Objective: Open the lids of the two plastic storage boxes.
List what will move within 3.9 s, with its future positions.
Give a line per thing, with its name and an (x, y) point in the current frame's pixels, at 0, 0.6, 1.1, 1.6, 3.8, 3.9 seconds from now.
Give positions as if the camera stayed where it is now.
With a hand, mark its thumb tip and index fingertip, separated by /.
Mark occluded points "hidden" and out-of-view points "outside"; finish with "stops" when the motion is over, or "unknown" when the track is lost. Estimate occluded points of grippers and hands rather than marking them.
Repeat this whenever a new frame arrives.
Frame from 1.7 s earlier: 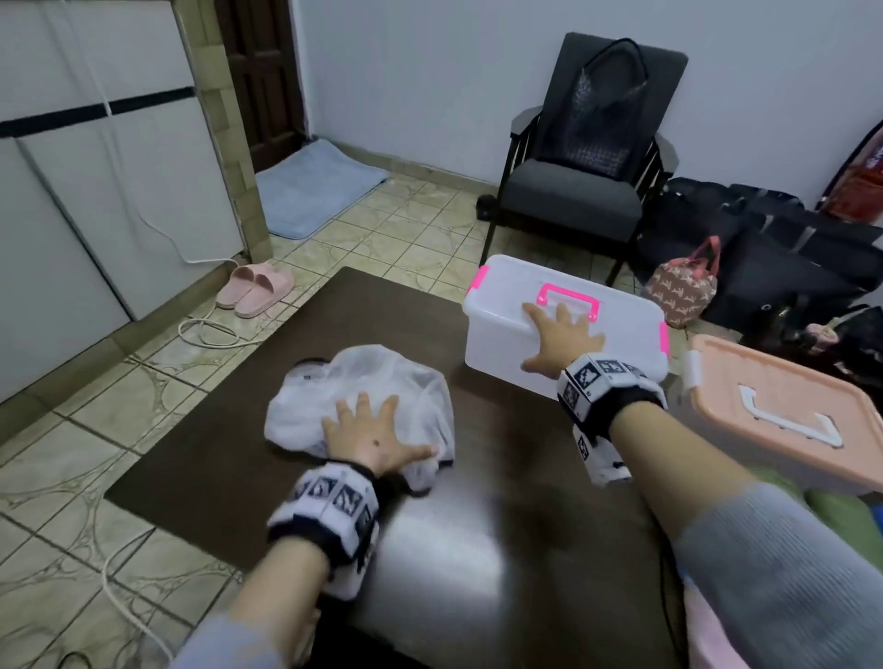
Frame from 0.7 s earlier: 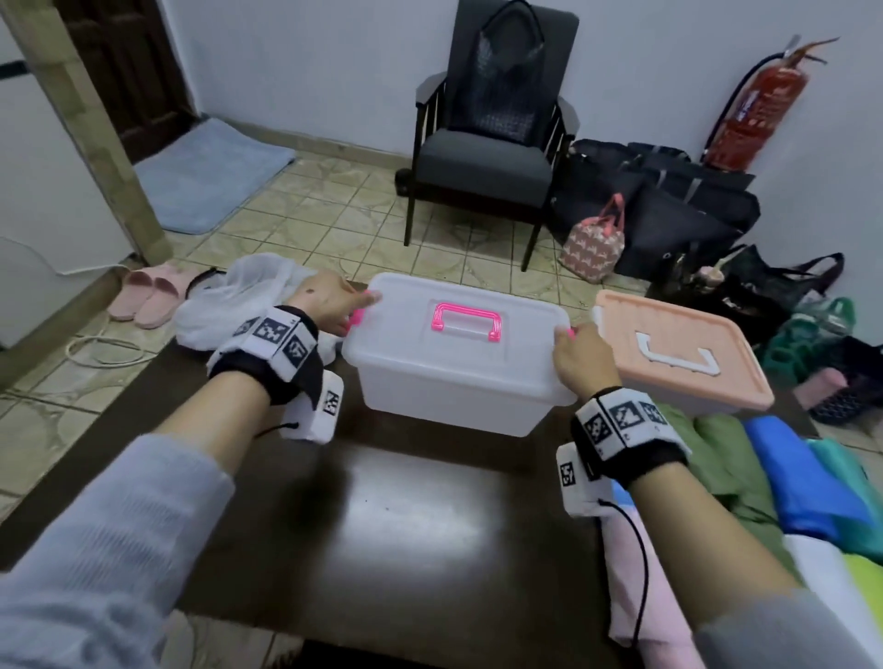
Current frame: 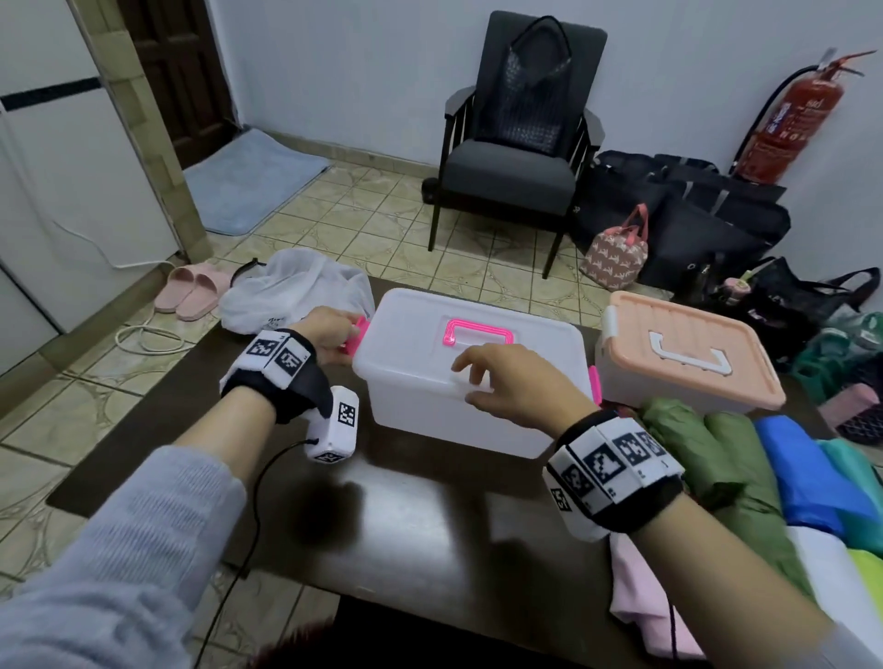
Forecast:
clear lid with pink handle: (475, 348) (446, 334) (452, 247) (429, 282) (431, 297) (431, 297)
left hand: (353, 345)/(374, 333) (343, 352)/(366, 341) (326, 301)/(323, 291) (353, 263)/(353, 297) unknown
right hand: (465, 385)/(450, 365) (464, 368)/(460, 342) (483, 193)/(481, 200) (446, 250)/(448, 255) unknown

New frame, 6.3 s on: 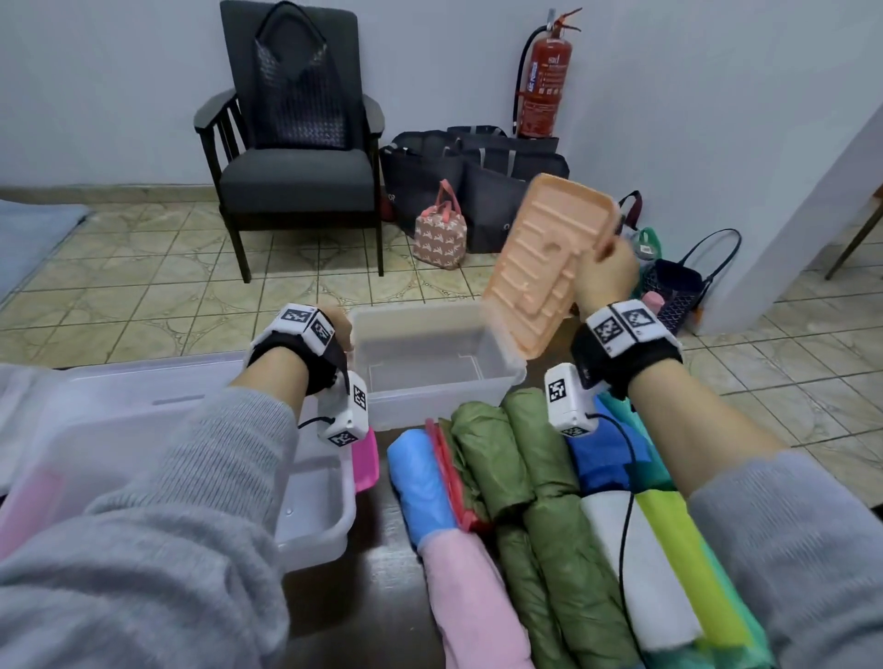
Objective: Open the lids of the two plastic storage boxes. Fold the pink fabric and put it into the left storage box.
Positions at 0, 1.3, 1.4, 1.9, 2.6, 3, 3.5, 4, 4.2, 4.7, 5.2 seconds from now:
large clear box with pink latches: (179, 490) (179, 490) (179, 490) (179, 490) (179, 490) (189, 519) (18, 610) outside outside outside outside
peach lid with white handle: (549, 262) hidden hidden (560, 352) stops
pink fabric roll: (473, 600) (473, 600) (473, 600) (473, 600) (473, 600) (473, 600) (473, 600) (473, 600) (473, 600) (473, 600) (451, 582)

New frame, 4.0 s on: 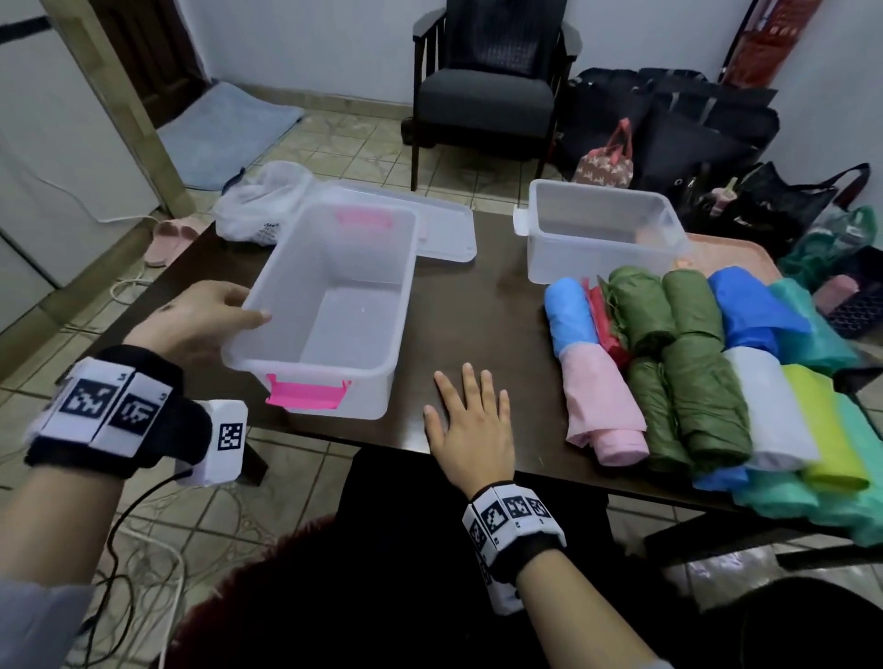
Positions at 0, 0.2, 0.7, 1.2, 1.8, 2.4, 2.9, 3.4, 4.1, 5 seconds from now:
large clear box with pink latches: (331, 306) (321, 300) (310, 293) stops
pink fabric roll: (603, 404) (603, 404) (603, 404) (582, 384) (515, 406) (493, 323) (493, 336) (492, 384) (504, 374) (504, 365)
left hand: (271, 310)/(262, 302) (244, 296)/(242, 287) (285, 256)/(256, 225) (494, 391)/(473, 353) (462, 390)/(465, 349) (442, 315)/(462, 357) (437, 293)/(461, 348) (484, 323)/(483, 349) (496, 329)/(497, 326) (522, 374)/(521, 333)
right hand: (427, 408)/(435, 376) (432, 410)/(438, 369) (431, 409)/(440, 371) (589, 389)/(609, 365) (508, 409)/(537, 386) (524, 360)/(508, 310) (520, 354)/(502, 321) (486, 449)/(480, 398) (500, 460)/(487, 414) (520, 469)/(503, 413)

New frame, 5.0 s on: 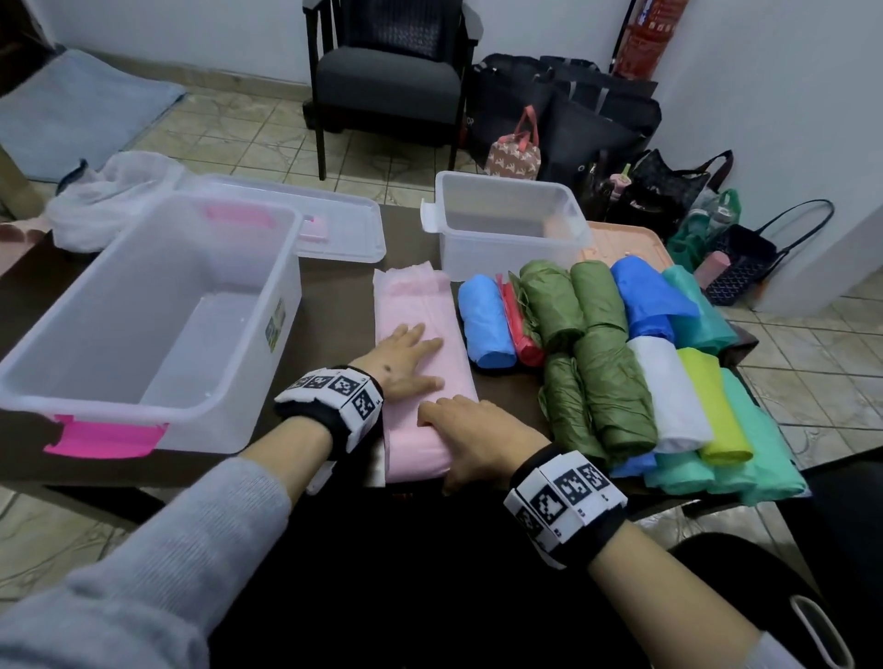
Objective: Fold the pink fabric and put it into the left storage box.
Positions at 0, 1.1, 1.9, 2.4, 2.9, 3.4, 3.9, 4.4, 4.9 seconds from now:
pink fabric roll: (422, 372) (406, 378) (415, 359) (413, 362) (412, 355) (415, 374) (417, 392) (417, 380) (416, 399)
left hand: (441, 382)/(438, 336) (431, 356)/(424, 333) (404, 464)/(419, 413) (407, 428)/(416, 396) (407, 389)/(407, 374) (391, 442)/(404, 408) (392, 423)/(411, 404) (407, 398)/(412, 384) (396, 440)/(416, 405)
right hand: (443, 487)/(423, 428) (408, 496)/(409, 437) (427, 461)/(428, 410) (426, 432)/(432, 406) (434, 428)/(427, 389) (404, 456)/(423, 409) (408, 448)/(421, 407) (428, 439)/(427, 408) (410, 449)/(425, 402)

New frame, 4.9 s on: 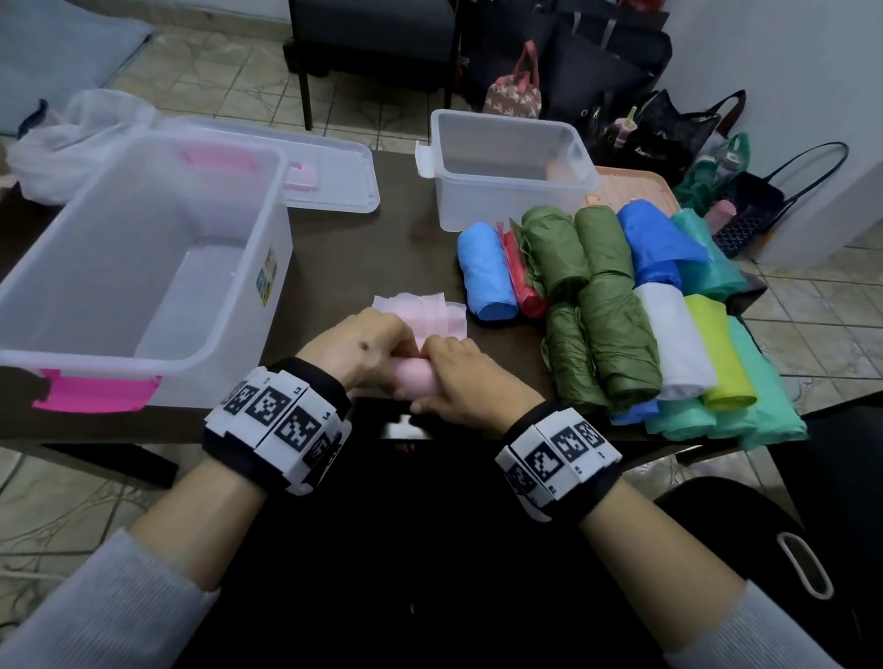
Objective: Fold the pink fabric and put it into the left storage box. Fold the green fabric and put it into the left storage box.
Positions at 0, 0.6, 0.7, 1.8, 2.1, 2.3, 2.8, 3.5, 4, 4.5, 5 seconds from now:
large clear box with pink latches: (148, 270) (148, 270) (148, 270) (148, 270) (154, 278) (156, 278) (185, 237) (151, 242) (154, 279) (146, 277) (146, 277)
pink fabric roll: (417, 352) (422, 352) (424, 348) (372, 309) (195, 192) (79, 213) (141, 342) (152, 370) (152, 360) stops
dark green fabric roll: (621, 341) (621, 341) (621, 341) (621, 341) (621, 341) (621, 341) (621, 341) (621, 341) (621, 341) (621, 341) (616, 319)
left hand: (397, 393)/(416, 358) (411, 382)/(413, 343) (399, 377)/(415, 340) (114, 167)/(87, 127) outside/(33, 327) outside outside/(2, 363) outside outside (193, 238)/(163, 184) (445, 351)/(415, 315)
right hand: (411, 401)/(426, 355) (422, 368)/(420, 343) (422, 360)/(423, 344) (357, 318)/(382, 313) (171, 187)/(208, 209) (58, 233)/(127, 210) (150, 374)/(192, 325) (136, 346)/(137, 348) (234, 259)/(232, 270) (357, 237)/(362, 224) (600, 319)/(652, 299)

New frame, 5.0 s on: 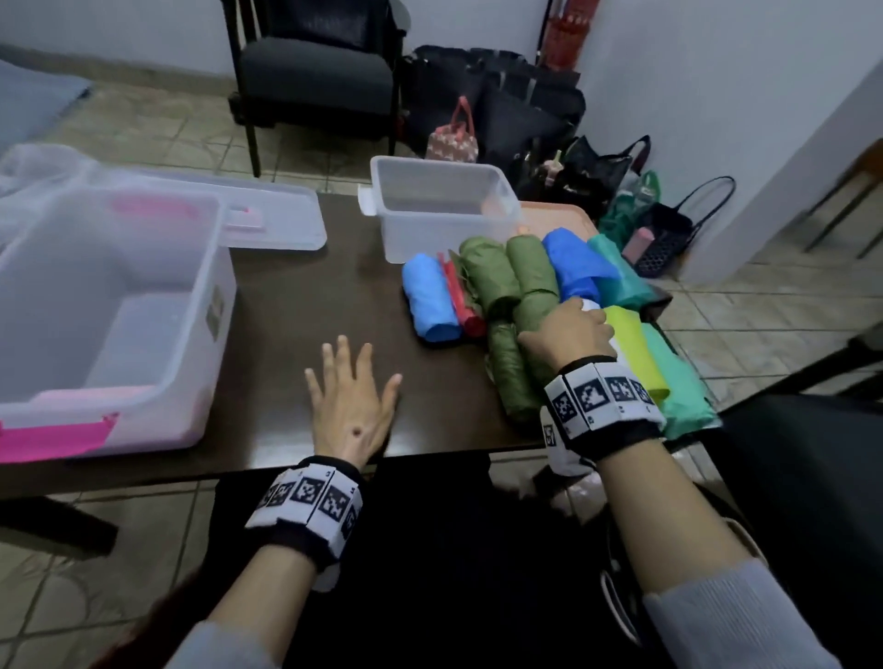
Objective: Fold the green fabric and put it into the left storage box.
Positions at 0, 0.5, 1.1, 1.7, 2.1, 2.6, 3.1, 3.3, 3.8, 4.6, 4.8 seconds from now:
dark green fabric roll: (546, 331) (540, 324) (372, 291) (355, 335) (360, 331) (380, 347) (350, 338) stops
left hand: (394, 371)/(364, 341) (392, 382)/(363, 347) (335, 373)/(315, 338) (283, 360)/(279, 338) (417, 367)/(335, 318) (334, 353)/(372, 325) (316, 303)/(321, 314) (341, 371)/(347, 337) (303, 275)/(293, 289) (339, 305)/(333, 303) (327, 278)/(304, 268)
right hand: (532, 331)/(575, 311) (533, 329)/(562, 315) (381, 322)/(389, 279) (382, 298)/(398, 291) (410, 296)/(397, 353) (445, 368)/(447, 368) (397, 358)/(384, 329) (396, 370)/(384, 337) (387, 408)/(375, 322) (383, 427)/(357, 384) (383, 425)/(355, 385)

